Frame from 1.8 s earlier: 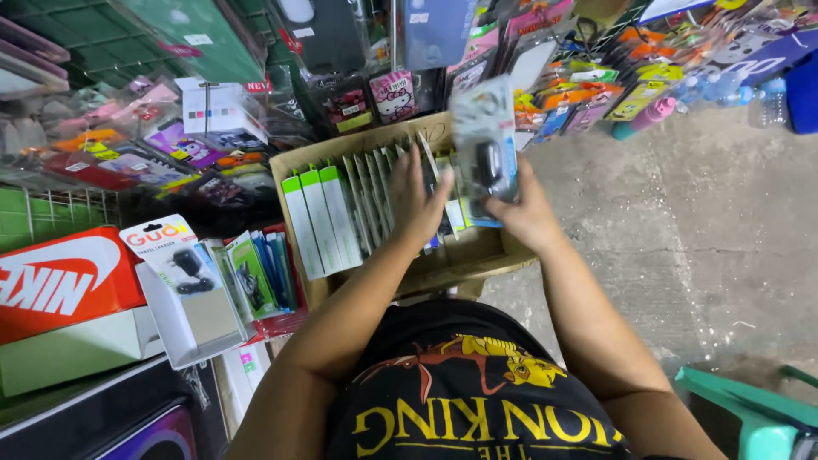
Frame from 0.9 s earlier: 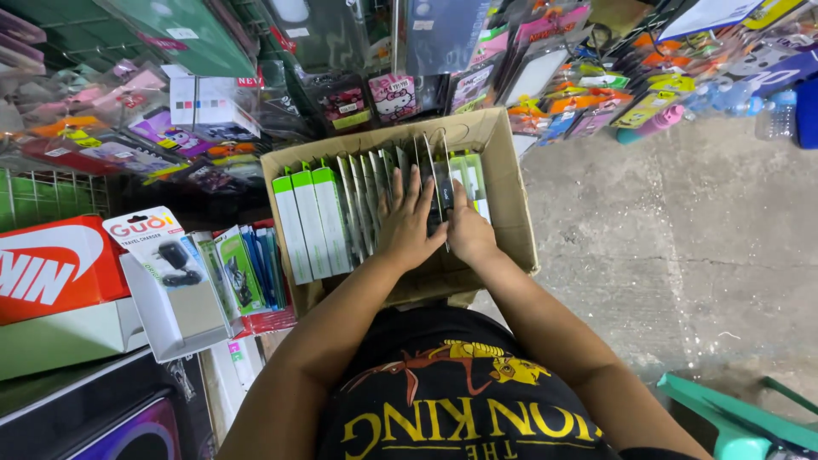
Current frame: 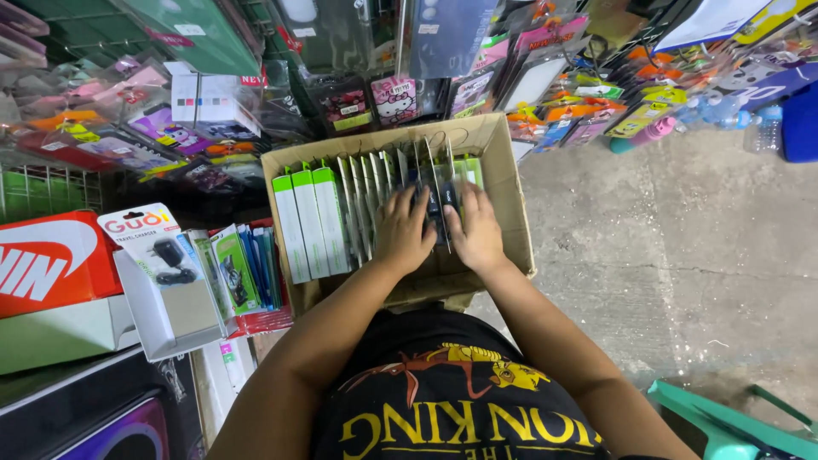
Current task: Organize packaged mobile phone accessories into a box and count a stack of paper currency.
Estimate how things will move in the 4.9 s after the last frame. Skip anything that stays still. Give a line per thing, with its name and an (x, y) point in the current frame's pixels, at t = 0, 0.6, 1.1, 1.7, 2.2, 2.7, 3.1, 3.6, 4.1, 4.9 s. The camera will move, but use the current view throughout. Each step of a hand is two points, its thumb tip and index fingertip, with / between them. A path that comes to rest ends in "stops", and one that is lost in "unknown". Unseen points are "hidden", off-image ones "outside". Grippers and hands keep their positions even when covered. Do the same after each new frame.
Guoi travel charger blister pack: (452, 189) (466, 179) (473, 180) (464, 187) (456, 190) (453, 188) stops
left hand: (434, 227)/(424, 187) (435, 222)/(427, 178) (439, 227)/(458, 191) (462, 262)/(449, 193) (451, 251)/(446, 193) (449, 254)/(450, 194) (453, 251)/(455, 191) (464, 252)/(463, 192) stops
right hand: (447, 211)/(460, 183) (449, 222)/(456, 216) (451, 215)/(465, 190) (468, 217)/(480, 184) (454, 225)/(468, 190) (463, 217)/(467, 186) (454, 223)/(463, 192) (475, 206)/(486, 185) (465, 202)/(474, 184) (469, 207)/(470, 192)

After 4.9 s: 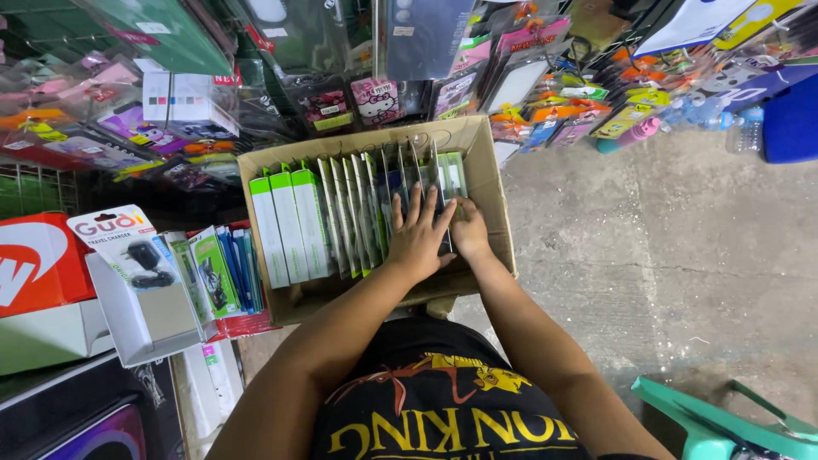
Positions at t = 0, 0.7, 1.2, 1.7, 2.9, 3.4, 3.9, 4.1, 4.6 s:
Guoi travel charger blister pack: (129, 252) (129, 252) (129, 252) (131, 255) (488, 184) (449, 204) stops
left hand: (451, 257)/(453, 200) (390, 254)/(364, 205) (147, 303)/(91, 299) (139, 284)/(109, 283) (432, 265)/(437, 222) (432, 268)/(434, 244) stops
right hand: (454, 212)/(455, 197) (409, 198)/(414, 169) (144, 290)/(108, 267) (126, 229)/(145, 199) (468, 243)/(513, 203) (451, 255)/(473, 202) (443, 249)/(470, 200) stops

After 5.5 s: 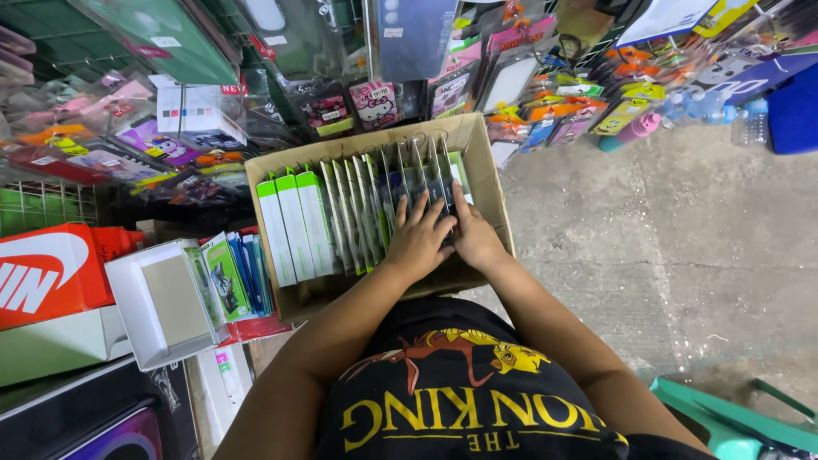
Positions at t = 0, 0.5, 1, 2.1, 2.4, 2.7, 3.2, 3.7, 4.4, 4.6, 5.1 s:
white cardboard tray: (164, 303) (164, 303) (164, 303) (164, 303) (164, 303) (166, 292) (201, 284) (190, 250) (10, 338) stops
stack of screen protector packs: (234, 276) (234, 276) (234, 276) (225, 264) (211, 262) (241, 262) (231, 238) (139, 227) (144, 255) (169, 260) (312, 231)
left hand: (450, 250)/(452, 221) (453, 249)/(456, 213) (369, 240)/(350, 210) (200, 303)/(190, 292) (209, 306)/(199, 293) (194, 326)/(167, 306) (198, 337)/(205, 335) (246, 288)/(243, 279) (71, 300)/(104, 280) (100, 276)/(135, 245) (297, 228)/(301, 211)
right hand: (454, 226)/(459, 179) (460, 225)/(473, 185) (391, 222)/(389, 183) (238, 266)/(248, 263) (199, 273)/(234, 252) (233, 263)/(246, 250) (228, 241)/(236, 227) (135, 238)/(134, 216) (137, 258)/(133, 234) (167, 256)/(170, 224) (301, 230)/(337, 185)

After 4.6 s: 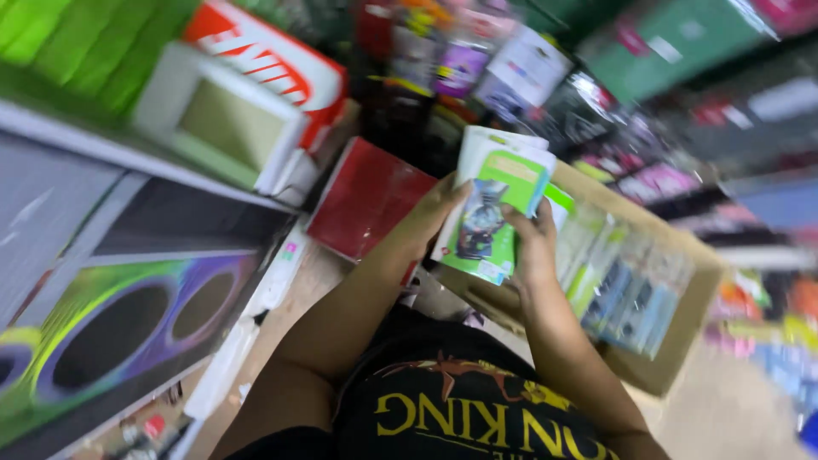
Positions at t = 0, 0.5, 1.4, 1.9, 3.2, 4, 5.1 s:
stack of screen protector packs: (493, 208) (613, 288) (633, 293) (637, 316) (564, 302) (437, 226) (461, 248)
green screen protector pack: hidden hidden hidden hidden (648, 355) (554, 291) (514, 285)
left hand: (472, 187)/(480, 174) (605, 278)/(599, 260) (632, 281)/(628, 279) (636, 306)/(632, 299) (566, 318)/(561, 299) (427, 231)/(433, 220) (451, 255)/(454, 242)
right hand: (508, 209)/(519, 186) (618, 288)/(661, 278) (643, 359)/(671, 339) (659, 368)/(705, 348) (654, 291)/(663, 272) (549, 264)/(558, 254) (515, 276)/(524, 275)

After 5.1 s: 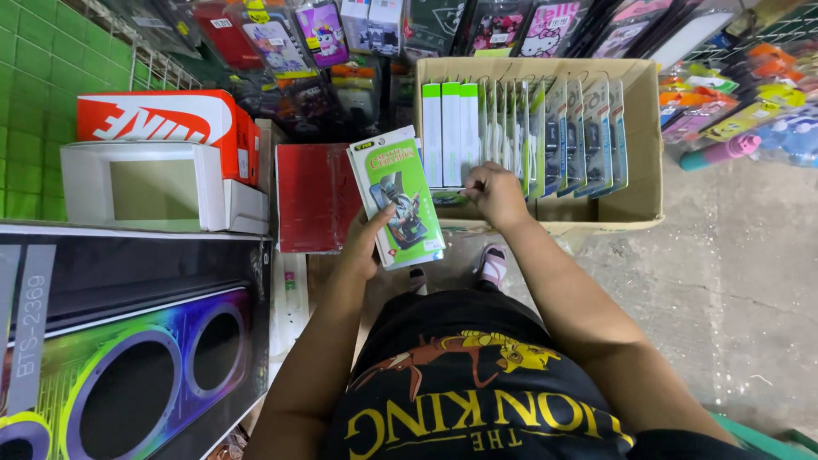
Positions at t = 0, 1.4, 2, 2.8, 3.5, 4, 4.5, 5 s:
stack of screen protector packs: (397, 198) (382, 207) (386, 207) (413, 211) (377, 203) (384, 201) (397, 203) (404, 205)
green screen protector pack: (450, 199) (452, 221) stops
green screen protector pack: hidden (381, 207) (384, 207) (412, 209) (490, 166) (449, 206) (451, 214) (451, 214)
blue screen protector pack: hidden hidden hidden hidden (377, 203) (384, 201) (397, 203) (462, 186)
left hand: (392, 209)/(394, 198) (377, 207)/(376, 204) (380, 207)/(381, 204) (409, 217)/(411, 206) (369, 203)/(373, 195) (377, 201)/(378, 195) (393, 205)/(392, 196) (398, 202)/(400, 201)
right hand: (465, 194)/(471, 189) (471, 199)/(474, 192) (479, 203)/(480, 199) (441, 184)/(463, 169) (519, 161)/(533, 137) (470, 209)/(465, 204) (468, 205)/(461, 194) (488, 169)/(506, 126)

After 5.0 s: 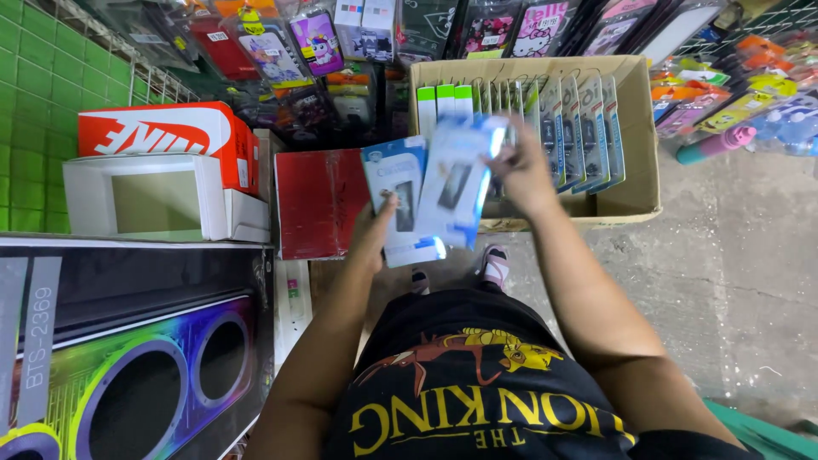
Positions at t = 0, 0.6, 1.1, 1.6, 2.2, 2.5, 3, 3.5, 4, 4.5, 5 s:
stack of screen protector packs: (401, 202) (378, 197) (390, 199) (393, 200) (398, 205) (381, 201) (387, 201) (401, 180) (377, 203) (383, 205) (398, 199)
blue screen protector pack: (458, 180) (453, 192) (445, 200) (448, 206) stops
blue screen protector pack: (401, 202) (378, 197) (390, 199) (393, 200) (463, 162) (478, 173) (450, 198) stops
blue screen protector pack: hidden hidden hidden hidden (401, 205) (383, 203) (389, 201) (430, 221) (482, 156) (449, 198) (448, 197)
left hand: (395, 199)/(397, 198) (366, 194)/(370, 188) (381, 195)/(381, 191) (385, 195)/(385, 195) (389, 195)/(394, 199) (368, 194)/(369, 196) (374, 193)/(377, 196) (419, 210)/(414, 198) (367, 195)/(370, 192) (375, 197)/(376, 199) (392, 192)/(391, 193)
right hand: (483, 163)/(500, 119) (477, 181)/(472, 173) (469, 209)/(458, 198) (463, 210)/(450, 200) (512, 135)/(513, 118) (517, 149)/(516, 141) (482, 208)/(462, 192) (450, 189)/(463, 146) (530, 135)/(530, 122) (481, 210)/(456, 195) (474, 214)/(455, 194)

